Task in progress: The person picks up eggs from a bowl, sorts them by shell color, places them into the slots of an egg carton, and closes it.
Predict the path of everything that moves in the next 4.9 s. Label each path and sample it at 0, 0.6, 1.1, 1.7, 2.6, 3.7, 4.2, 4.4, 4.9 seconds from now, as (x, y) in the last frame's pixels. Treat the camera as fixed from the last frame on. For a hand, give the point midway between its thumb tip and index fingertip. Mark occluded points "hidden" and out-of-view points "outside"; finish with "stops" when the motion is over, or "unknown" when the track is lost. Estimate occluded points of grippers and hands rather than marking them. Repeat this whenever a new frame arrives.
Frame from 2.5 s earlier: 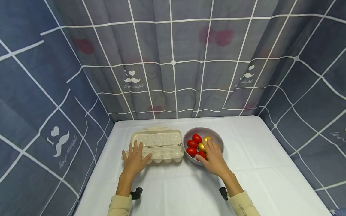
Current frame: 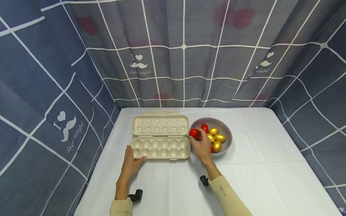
red egg: (194, 133) (158, 142) (155, 143) stops
red egg: (199, 135) (199, 135) (199, 135) (199, 135) (197, 133) (195, 135) (197, 130) (196, 129) (180, 133)
right hand: (191, 134) (155, 143) (152, 145) (155, 140) (191, 129) (193, 135) (195, 130) (194, 129) (178, 134)

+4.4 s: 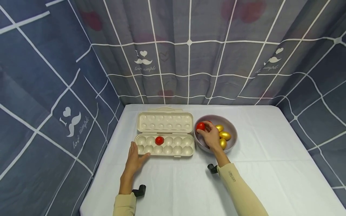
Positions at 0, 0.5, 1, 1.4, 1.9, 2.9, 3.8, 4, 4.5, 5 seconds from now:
red egg: (201, 127) (184, 130) (169, 138) (168, 139) stops
red egg: (213, 146) (213, 146) (213, 146) (213, 146) (213, 146) (213, 146) (213, 146) (212, 146) (207, 145) (204, 142)
right hand: (199, 127) (182, 131) (165, 139) (165, 140) (165, 140) (188, 134) (216, 143) (213, 143) (208, 143) (202, 143)

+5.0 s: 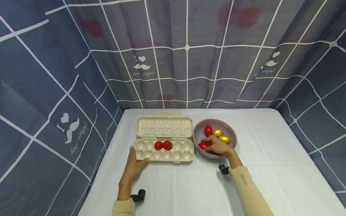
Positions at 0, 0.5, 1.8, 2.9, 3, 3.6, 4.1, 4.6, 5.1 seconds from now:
red egg: (203, 146) (203, 144) (205, 138) (177, 144) stops
right hand: (202, 147) (202, 145) (203, 137) (175, 145) (175, 145) (174, 146) (175, 144) (184, 136) (205, 130)

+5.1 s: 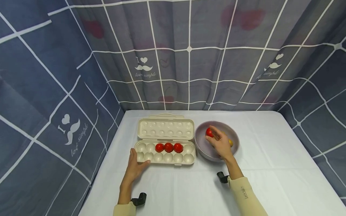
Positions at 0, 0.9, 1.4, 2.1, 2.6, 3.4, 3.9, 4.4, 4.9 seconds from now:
red egg: (210, 133) (209, 132) (201, 140) (201, 140) (203, 134) (185, 142) (186, 145) stops
right hand: (207, 132) (208, 131) (199, 138) (199, 139) (202, 134) (183, 142) (185, 145) (185, 143) (181, 147)

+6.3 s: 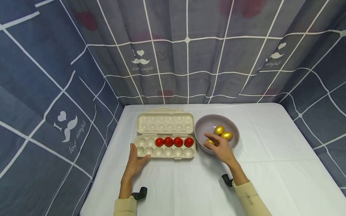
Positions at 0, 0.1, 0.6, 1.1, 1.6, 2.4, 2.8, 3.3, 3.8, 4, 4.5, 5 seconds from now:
golden egg: (209, 143) (209, 144) (209, 144) (203, 139) (202, 139) (206, 132) (196, 133) (168, 150) (160, 150) stops
right hand: (205, 140) (210, 140) (211, 139) (200, 142) (202, 141) (206, 133) (196, 135) (165, 151) (157, 152) (156, 152) (156, 153) (158, 151)

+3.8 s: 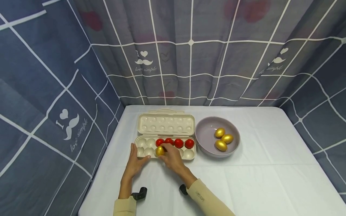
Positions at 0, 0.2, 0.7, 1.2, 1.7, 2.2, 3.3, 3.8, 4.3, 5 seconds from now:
golden egg: (221, 145) (221, 145) (221, 145) (221, 145) (221, 145) hidden (218, 141) (213, 142) (211, 143) (214, 137)
right hand: (158, 153) (156, 153) (156, 154) (158, 151) (176, 147) (212, 141) (215, 139) (213, 141) (211, 142) (213, 137)

